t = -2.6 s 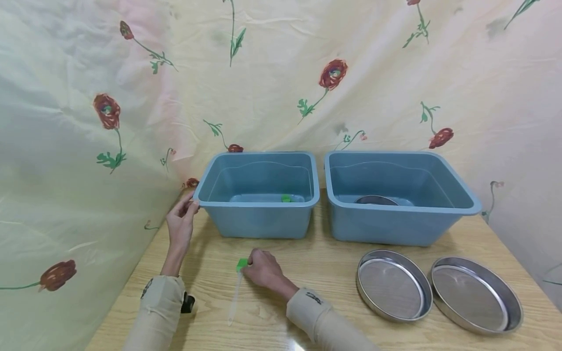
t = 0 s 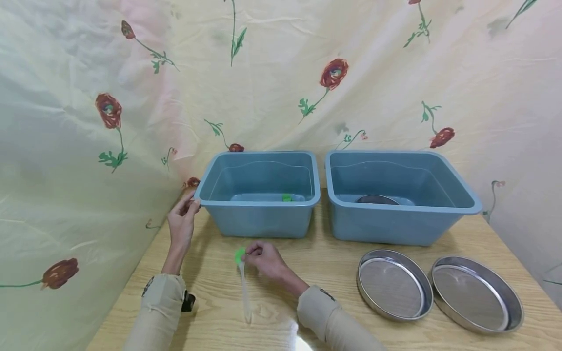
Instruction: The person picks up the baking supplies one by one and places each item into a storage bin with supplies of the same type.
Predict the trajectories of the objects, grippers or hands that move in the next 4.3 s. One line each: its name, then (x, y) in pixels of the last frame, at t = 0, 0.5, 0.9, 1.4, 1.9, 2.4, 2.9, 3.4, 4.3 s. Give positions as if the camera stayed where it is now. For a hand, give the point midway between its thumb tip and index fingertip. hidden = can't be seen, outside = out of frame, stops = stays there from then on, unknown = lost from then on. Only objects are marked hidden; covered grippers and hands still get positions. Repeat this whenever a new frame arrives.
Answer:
green silicone brush with clear handle: (244, 283) (247, 279) (249, 276) (255, 269) (261, 259) (266, 250) (269, 247) (269, 243) (277, 226)
right hand: (253, 257) (257, 252) (261, 249) (267, 242) (275, 233) (283, 225) (285, 222) (286, 217) (296, 202)

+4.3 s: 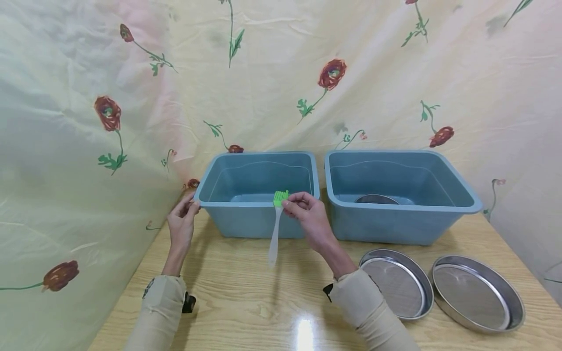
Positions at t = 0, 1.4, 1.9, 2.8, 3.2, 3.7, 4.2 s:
green silicone brush with clear handle: (277, 226) (284, 207) (288, 203) (285, 194) (285, 181) hidden hidden
right hand: (295, 202) (302, 184) (306, 179) (305, 172) (311, 158) (309, 166) (315, 173)

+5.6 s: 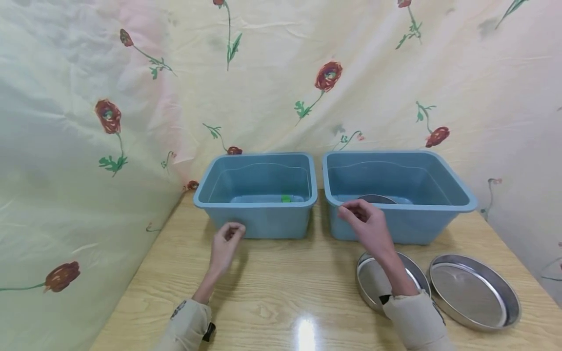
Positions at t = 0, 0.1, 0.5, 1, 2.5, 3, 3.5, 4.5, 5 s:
left hand: (253, 227) (266, 228) (305, 228) (330, 217) (340, 199) stops
right hand: (350, 209) (355, 213) (378, 232) (399, 251) (438, 288) (437, 293) (436, 297) (436, 293) (440, 288)

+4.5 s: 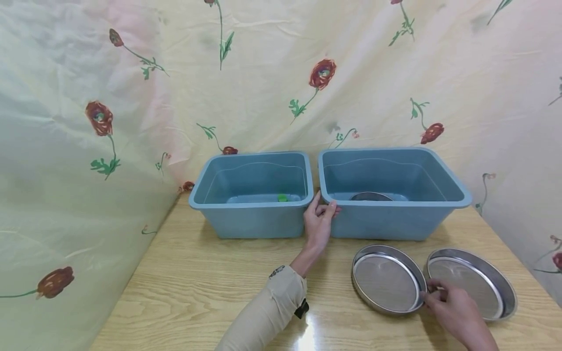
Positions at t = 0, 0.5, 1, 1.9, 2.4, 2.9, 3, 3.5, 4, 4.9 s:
round steel mesh sieve: (389, 280) (390, 278) (400, 264) (419, 245) (422, 233) (425, 222) (424, 219) (418, 207) (410, 197) (400, 186)
right hand: (432, 288) (436, 284) (443, 279) (465, 264) (467, 251) (473, 239) (472, 237) (465, 225) (454, 214) (443, 201)

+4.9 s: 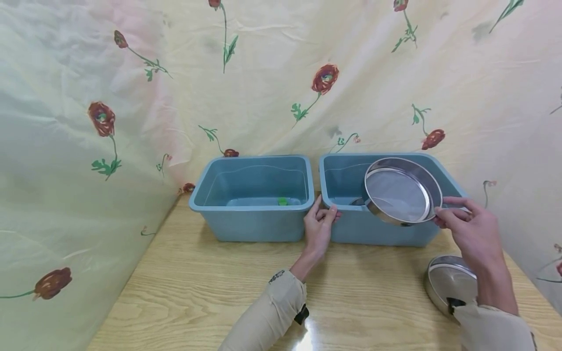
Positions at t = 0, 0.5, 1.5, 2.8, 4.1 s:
round steel mesh sieve: (402, 191) (400, 187) (393, 177) (371, 198) (371, 198)
right hand: (445, 207) (442, 200) (433, 189) (436, 196) (455, 238)

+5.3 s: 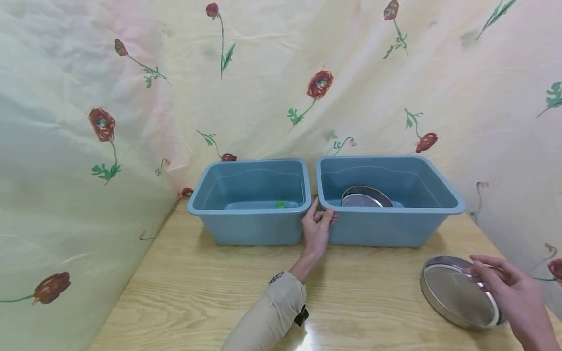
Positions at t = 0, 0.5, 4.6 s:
right hand: (480, 262) (486, 266) (518, 304)

